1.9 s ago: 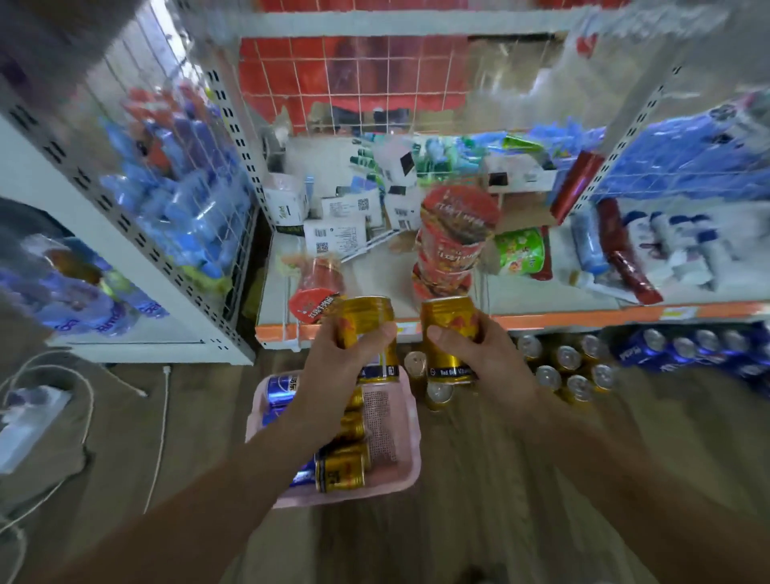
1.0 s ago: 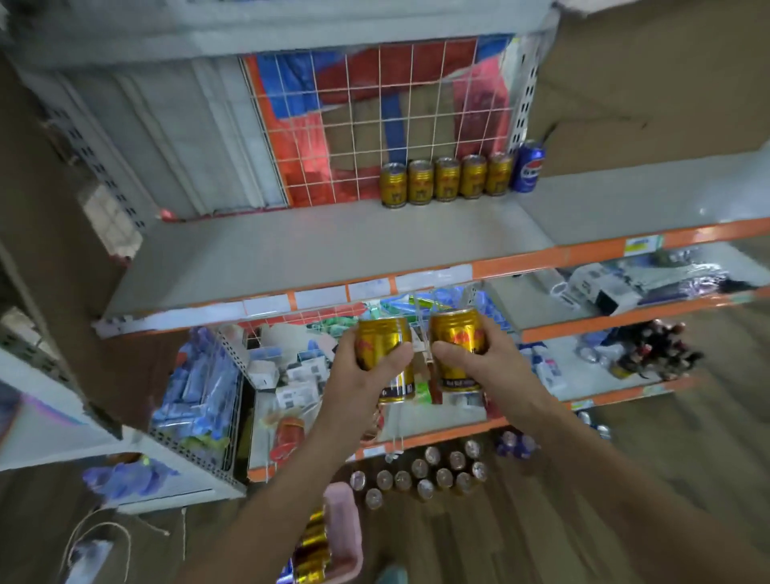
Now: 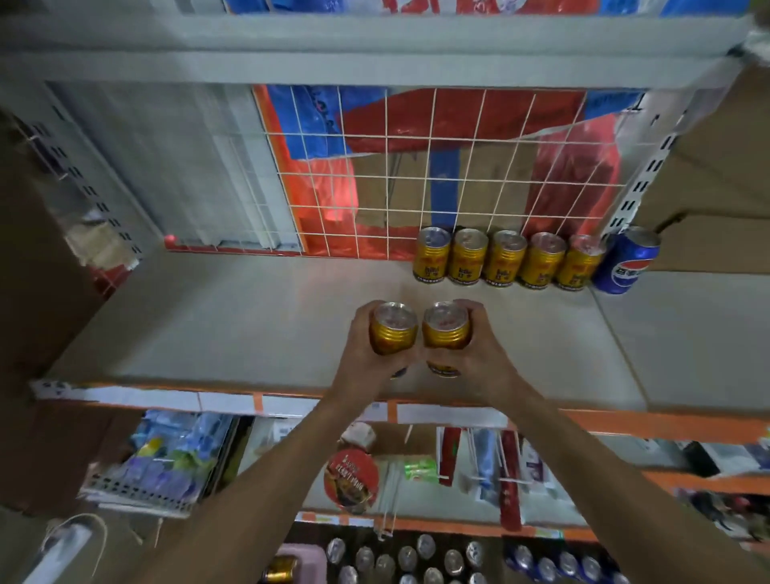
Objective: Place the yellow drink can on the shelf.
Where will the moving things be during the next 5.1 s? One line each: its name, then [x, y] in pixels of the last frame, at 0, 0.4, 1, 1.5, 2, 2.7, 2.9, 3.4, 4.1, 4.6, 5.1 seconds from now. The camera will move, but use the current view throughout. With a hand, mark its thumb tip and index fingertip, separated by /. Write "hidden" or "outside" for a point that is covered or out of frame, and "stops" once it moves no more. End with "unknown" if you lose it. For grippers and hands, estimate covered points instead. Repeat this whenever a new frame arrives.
yellow drink can: [393, 334] [387, 326] [392, 319] [377, 298] [372, 263] [372, 251] [368, 251] stops
yellow drink can: [446, 336] [438, 323] [431, 324] [411, 301] [402, 267] [399, 256] stops
left hand: [422, 356]/[390, 308] [418, 347]/[380, 297] [401, 346]/[380, 295] [382, 320]/[367, 270] [373, 289]/[361, 243] [370, 275]/[361, 232] [368, 273]/[359, 227] [313, 387]/[302, 344] outside outside outside
right hand: [423, 362]/[452, 313] [416, 353]/[443, 300] [432, 347]/[434, 303] [415, 317]/[410, 275] [403, 281]/[402, 244] [400, 271]/[402, 236] [398, 275]/[400, 233] [365, 375]/[368, 322] outside outside outside

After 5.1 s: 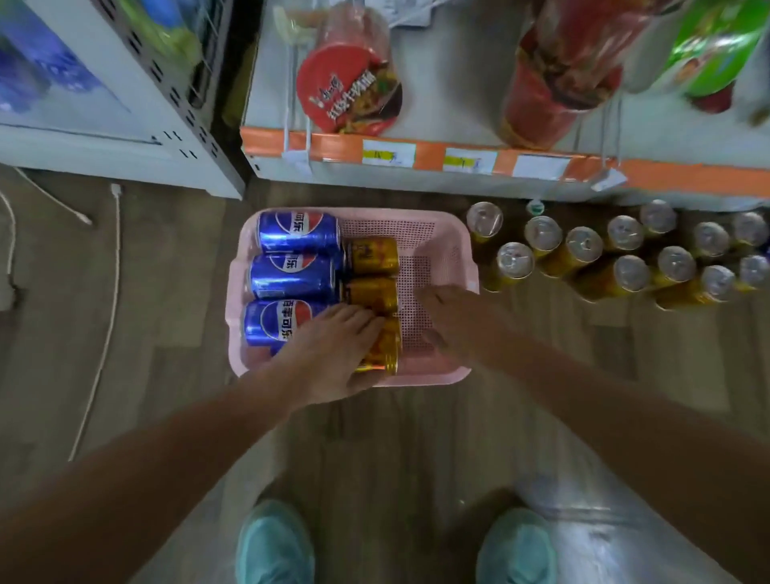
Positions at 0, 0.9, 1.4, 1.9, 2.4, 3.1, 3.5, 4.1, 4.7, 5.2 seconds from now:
yellow drink can: [380, 346] [377, 281] [379, 254] [424, 265] hidden hidden hidden hidden hidden hidden
yellow drink can: hidden [370, 359] [445, 307] [579, 261] hidden hidden hidden hidden hidden hidden
left hand: [390, 370]/[389, 312] [392, 305]/[385, 243] [398, 231]/[380, 220] [433, 223]/[431, 247] unknown
right hand: [418, 325]/[413, 286] [372, 359]/[378, 320] [433, 275]/[443, 241] [553, 216]/[523, 230] unknown

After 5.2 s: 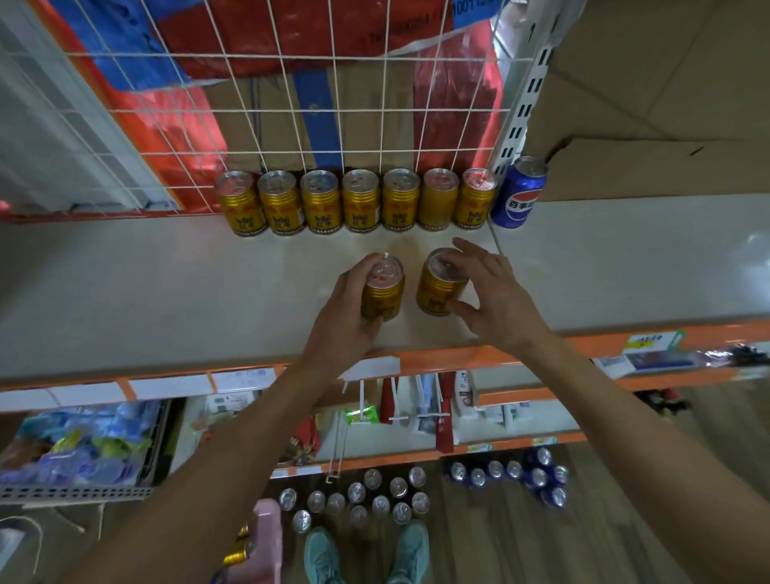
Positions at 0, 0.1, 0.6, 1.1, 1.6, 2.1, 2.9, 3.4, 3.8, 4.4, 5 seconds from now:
yellow drink can: [383, 287] [382, 287] [414, 265] [447, 230] stops
yellow drink can: [440, 282] [441, 282] [452, 265] [479, 227] stops
left hand: [382, 320]/[377, 257] [379, 320]/[376, 257] [420, 294]/[411, 236] [455, 258]/[448, 203] [458, 250]/[448, 196] [453, 252]/[442, 195] [205, 453]/[194, 401] outside/[142, 569] outside [233, 541]/[233, 519] [237, 534]/[245, 510]
right hand: [451, 307]/[447, 255] [443, 310]/[449, 256] [464, 286]/[460, 249] [495, 253]/[486, 211] [492, 253]/[487, 210] [495, 250]/[491, 199] [271, 444]/[269, 392] outside/[210, 542] outside/[234, 563] [241, 570]/[241, 543] [233, 573]/[238, 544]

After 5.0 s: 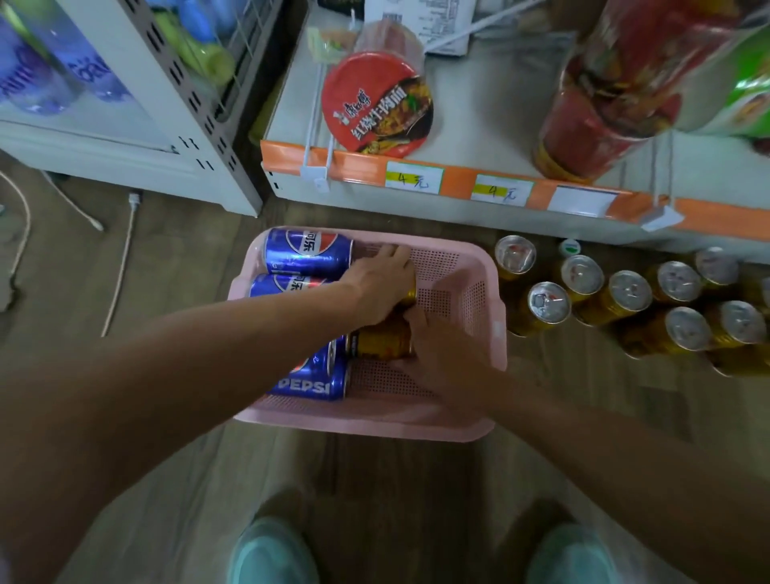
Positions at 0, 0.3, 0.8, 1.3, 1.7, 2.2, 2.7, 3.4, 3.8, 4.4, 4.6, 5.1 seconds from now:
yellow drink can: [402, 293] [401, 291] [410, 228] [419, 194] [435, 188] hidden hidden hidden hidden hidden hidden hidden
yellow drink can: [381, 342] [404, 335] [467, 275] [501, 213] [529, 224] hidden hidden hidden hidden hidden hidden hidden
left hand: [389, 299]/[410, 260] [396, 300]/[405, 269] [434, 220]/[420, 191] [452, 176]/[425, 156] [471, 160]/[437, 156] unknown
right hand: [384, 362]/[397, 313] [411, 354]/[414, 302] [463, 273]/[465, 237] [501, 165]/[472, 184] [542, 149]/[497, 197] unknown

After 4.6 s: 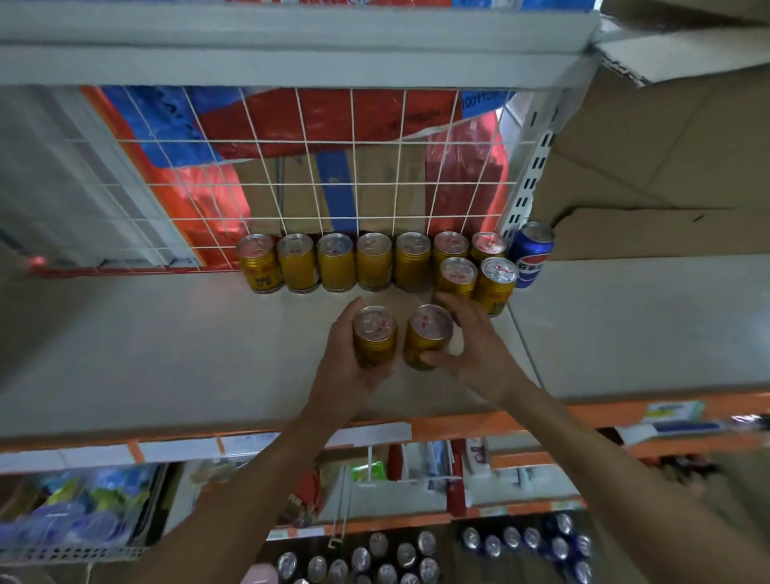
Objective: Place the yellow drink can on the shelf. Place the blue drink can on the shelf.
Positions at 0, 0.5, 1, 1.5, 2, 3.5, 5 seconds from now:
yellow drink can: [374, 336] [380, 324] [374, 292] stops
yellow drink can: [427, 336] [419, 325] [409, 293] [410, 288] stops
blue Pepsi can: outside outside outside outside outside outside [186, 581]
left hand: [399, 361]/[372, 301] [383, 349]/[379, 296] [380, 316]/[371, 269] [383, 312]/[375, 265] [358, 335]/[347, 281] outside outside/[183, 575]
right hand: [424, 358]/[436, 301] [436, 346]/[426, 312] [433, 304]/[416, 277] [433, 306]/[419, 272] [414, 351]/[414, 296] outside outside

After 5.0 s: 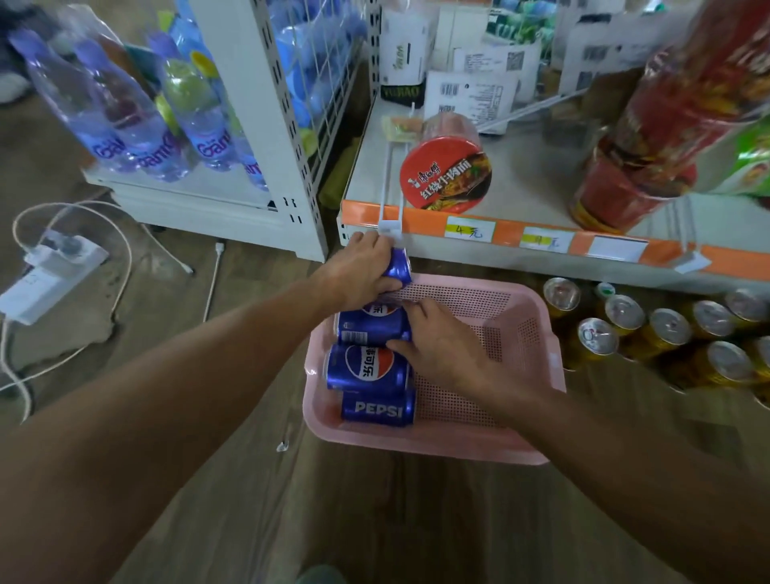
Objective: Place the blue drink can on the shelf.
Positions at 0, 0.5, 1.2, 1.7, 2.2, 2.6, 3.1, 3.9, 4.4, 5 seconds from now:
blue Pepsi can: [387, 267] [395, 251] [478, 269] hidden hidden hidden hidden hidden hidden hidden
blue Pepsi can: [373, 325] [394, 310] [551, 280] hidden hidden hidden hidden hidden hidden hidden
left hand: [401, 283]/[392, 247] [404, 266]/[392, 231] [507, 227]/[491, 226] unknown
right hand: [387, 339]/[399, 307] [399, 324]/[410, 284] [545, 235]/[533, 239] unknown

